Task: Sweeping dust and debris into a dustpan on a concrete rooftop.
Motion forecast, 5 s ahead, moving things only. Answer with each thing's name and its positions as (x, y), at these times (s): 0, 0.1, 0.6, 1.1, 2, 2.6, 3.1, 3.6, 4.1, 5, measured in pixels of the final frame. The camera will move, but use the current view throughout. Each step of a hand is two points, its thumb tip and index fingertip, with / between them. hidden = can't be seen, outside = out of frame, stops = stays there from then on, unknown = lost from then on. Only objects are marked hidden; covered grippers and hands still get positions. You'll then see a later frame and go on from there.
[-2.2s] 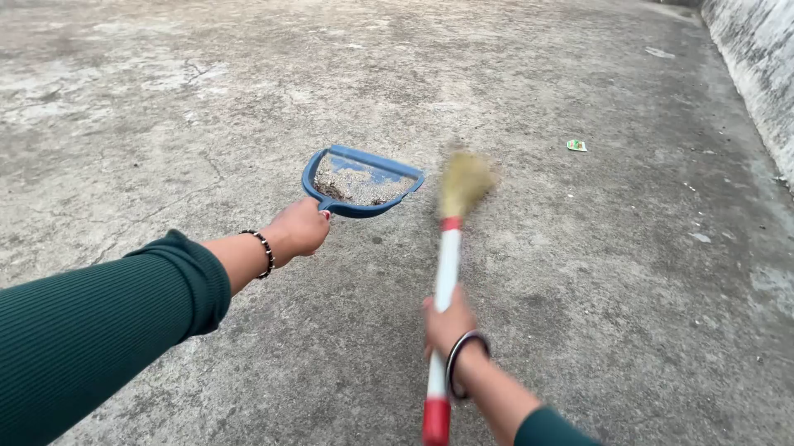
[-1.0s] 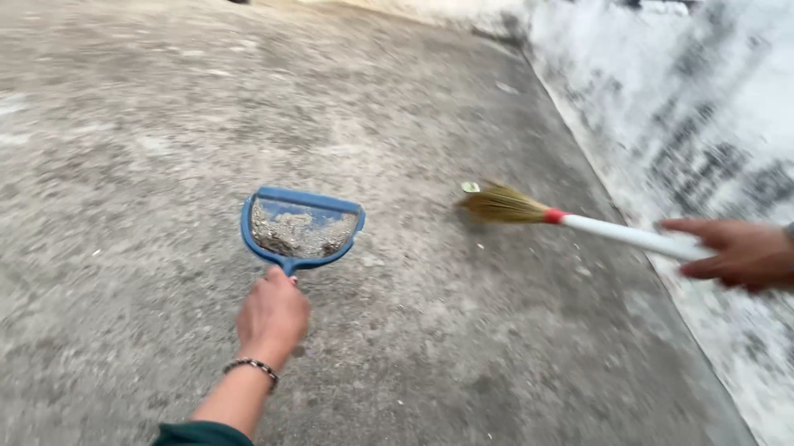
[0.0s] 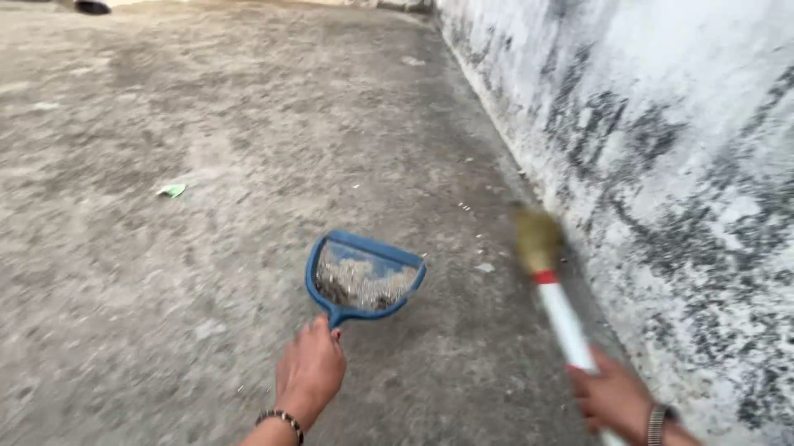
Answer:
blue plastic dustpan: (361, 278) (374, 283) (389, 285) (390, 285) (386, 276) (393, 273) (394, 275) (406, 281) (398, 279) (395, 256)
grass broom with white and red handle: (551, 292) (500, 279) (522, 278) (509, 281) (553, 264) (543, 288) (545, 286) (546, 271) (559, 262) (503, 267)
left hand: (334, 332)/(323, 320) (347, 337)/(335, 323) (360, 335)/(351, 329) (360, 335)/(351, 331) (354, 325)/(344, 325) (360, 324)/(350, 315) (364, 325)/(353, 316) (373, 329)/(363, 322) (364, 328)/(357, 325) (372, 307)/(362, 302)
right hand: (570, 374)/(567, 359) (540, 360)/(538, 333) (559, 360)/(561, 331) (536, 365)/(540, 329) (548, 347)/(566, 317) (535, 369)/(544, 342) (556, 361)/(563, 342) (555, 363)/(567, 337) (573, 341)/(582, 321) (553, 356)/(556, 323)

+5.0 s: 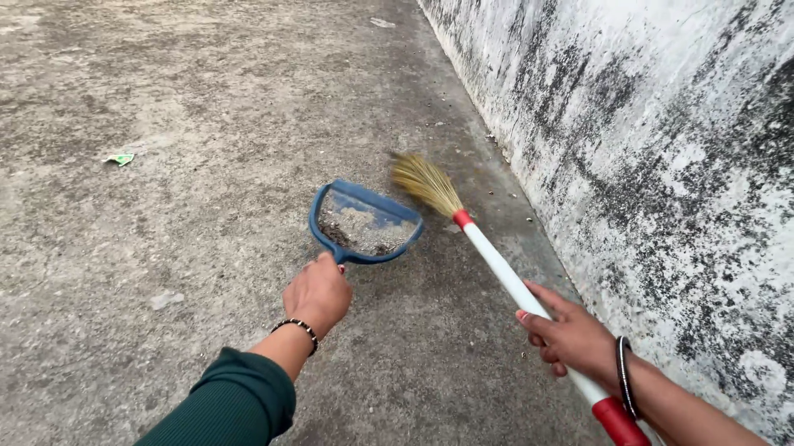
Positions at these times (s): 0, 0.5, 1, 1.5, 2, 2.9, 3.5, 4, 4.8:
blue plastic dustpan: (362, 223) (354, 218) (356, 222) (364, 214) (330, 187) (391, 180) (412, 138) (347, 152) (340, 171)
grass broom with white and red handle: (471, 232) (485, 231) (500, 232) (481, 213) (480, 179) (455, 173) (537, 184) (449, 179) (450, 184)
left hand: (338, 275)/(329, 271) (330, 270)/(321, 268) (329, 269)/(318, 270) (332, 253)/(323, 253) (296, 231)/(288, 220) (365, 215)/(359, 202) (382, 162)/(377, 163) (325, 181)/(320, 184) (318, 203)/(311, 198)
right hand: (518, 318)/(523, 285) (523, 309)/(527, 282) (524, 304)/(530, 272) (499, 288)/(507, 262) (474, 235)/(489, 222) (447, 242)/(466, 226) (564, 253)/(577, 236) (456, 234)/(470, 217) (467, 258)/(472, 256)

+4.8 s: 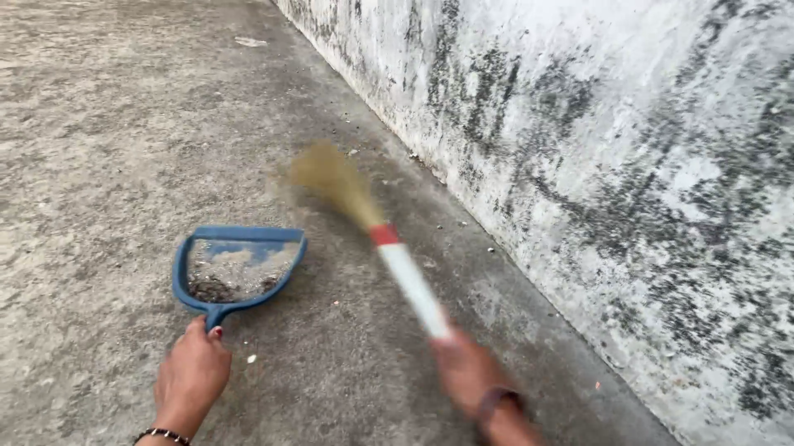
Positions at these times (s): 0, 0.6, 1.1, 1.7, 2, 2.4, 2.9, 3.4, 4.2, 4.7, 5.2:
blue plastic dustpan: (237, 268) (222, 264) (222, 269) (193, 226) (206, 238) (209, 248) (224, 231) (212, 250) (183, 247) (85, 333) outside
grass broom with white and red handle: (391, 249) (297, 275) (347, 262) (415, 225) (265, 270) (400, 228) (321, 212) (284, 256) (372, 224) (344, 221) (222, 319)
left hand: (214, 329)/(202, 319) (192, 331)/(177, 319) (193, 336)/(181, 324) (165, 300)/(154, 290) (182, 305)/(168, 293) (177, 320)/(168, 308) (192, 304)/(179, 291) (181, 322)/(174, 315) (116, 296)/(123, 296) outside outside
right hand: (438, 344)/(440, 335) (349, 348)/(354, 313) (378, 351)/(385, 316) (420, 293)/(429, 279) (335, 333)/(334, 293) (405, 302)/(414, 282) (361, 307)/(373, 265) (323, 339)/(336, 297) (408, 292)/(415, 275) (370, 261)/(377, 240) (317, 383)/(306, 341)

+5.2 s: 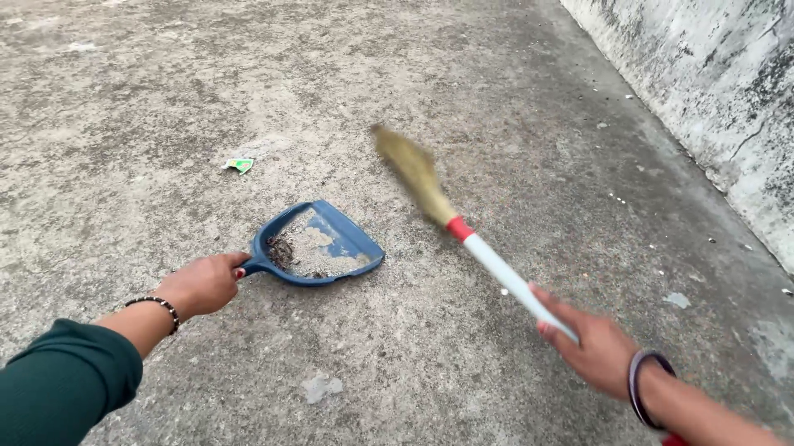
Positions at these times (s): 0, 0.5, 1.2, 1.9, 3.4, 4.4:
blue plastic dustpan: (314, 245) (298, 242) (294, 246) (267, 237) (240, 219) (318, 154)
grass broom with white and red handle: (471, 242) (496, 198) (452, 186) (411, 196) (418, 252) (415, 193)
small green and white wrapper: (241, 165) (241, 165) (241, 165) (241, 165) (226, 215) (302, 151)
left hand: (242, 270)/(250, 262) (228, 270)/(237, 259) (218, 277)/(229, 264) (185, 271)/(203, 256) (167, 260)/(178, 252) (256, 198)/(263, 193)
right hand: (543, 324)/(535, 286) (545, 278)/(546, 240) (511, 271)/(510, 234) (489, 280)/(477, 239) (442, 350)/(459, 307) (462, 282)/(472, 250)

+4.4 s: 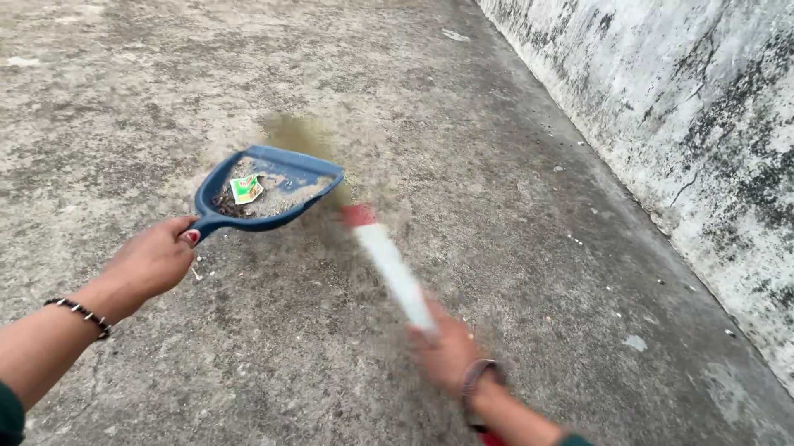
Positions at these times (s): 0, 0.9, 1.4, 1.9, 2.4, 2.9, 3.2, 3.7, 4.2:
blue plastic dustpan: (267, 190) (305, 205) (363, 208) (463, 177) (535, 216) (567, 238) (565, 246) (466, 262) (452, 280)
grass broom with white and red handle: (367, 232) (549, 216) (619, 206) (643, 329) (688, 253) (677, 228) (612, 230) (601, 243) (491, 247)
small green and white wrapper: (246, 188) (284, 203) (342, 204) (440, 172) (508, 213) (541, 230) (538, 239) (449, 259) (436, 277)
left hand: (193, 236)/(203, 230) (228, 244)/(234, 237) (287, 237)/(293, 230) (390, 200)/(392, 198) (469, 250)/(462, 242) (499, 267)/(493, 259) (500, 277)/(493, 266) (455, 310)/(437, 314) (426, 315)/(417, 328)
right hand: (415, 324)/(425, 290) (530, 268)/(533, 263) (657, 259)/(658, 269) (670, 430)/(672, 429) (699, 332)/(699, 305) (694, 295)/(689, 279) (643, 295)/(639, 287) (616, 301)/(617, 297) (479, 344)/(492, 307)

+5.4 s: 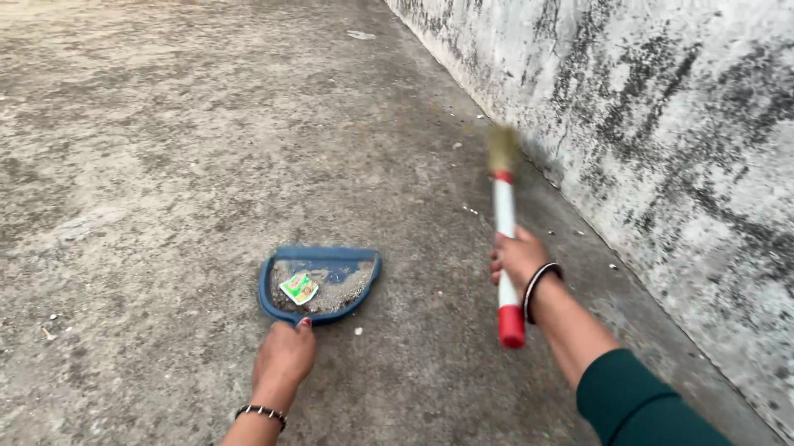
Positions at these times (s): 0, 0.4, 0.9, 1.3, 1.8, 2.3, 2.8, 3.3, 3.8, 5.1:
blue plastic dustpan: (318, 284) (316, 284) (258, 263) (276, 237) (290, 235) (294, 272) (284, 250) (334, 250) (322, 255) (320, 251)
grass broom with white and red handle: (504, 192) (376, 206) (441, 202) (368, 175) (367, 166) (392, 183) (380, 158) (411, 178) (437, 199) (413, 209)
small green and white wrapper: (299, 287) (296, 287) (236, 267) (257, 240) (274, 238) (277, 275) (267, 253) (322, 250) (310, 255) (309, 250)
left hand: (305, 321)/(290, 338) (296, 319)/(287, 334) (227, 293)/(199, 305) (245, 260)/(243, 259) (275, 256)/(273, 272) (280, 301)/(278, 294) (265, 277)/(263, 271) (324, 274)/(320, 268) (306, 284)/(306, 278) (306, 278)/(305, 274)
right hand: (496, 235)/(496, 234) (410, 271)/(414, 243) (438, 255)/(448, 242) (383, 240)/(396, 210) (409, 201)/(395, 183) (454, 212)/(425, 191) (418, 206)/(419, 171) (431, 232)/(436, 219) (450, 246)/(459, 229) (436, 274)/(449, 248)

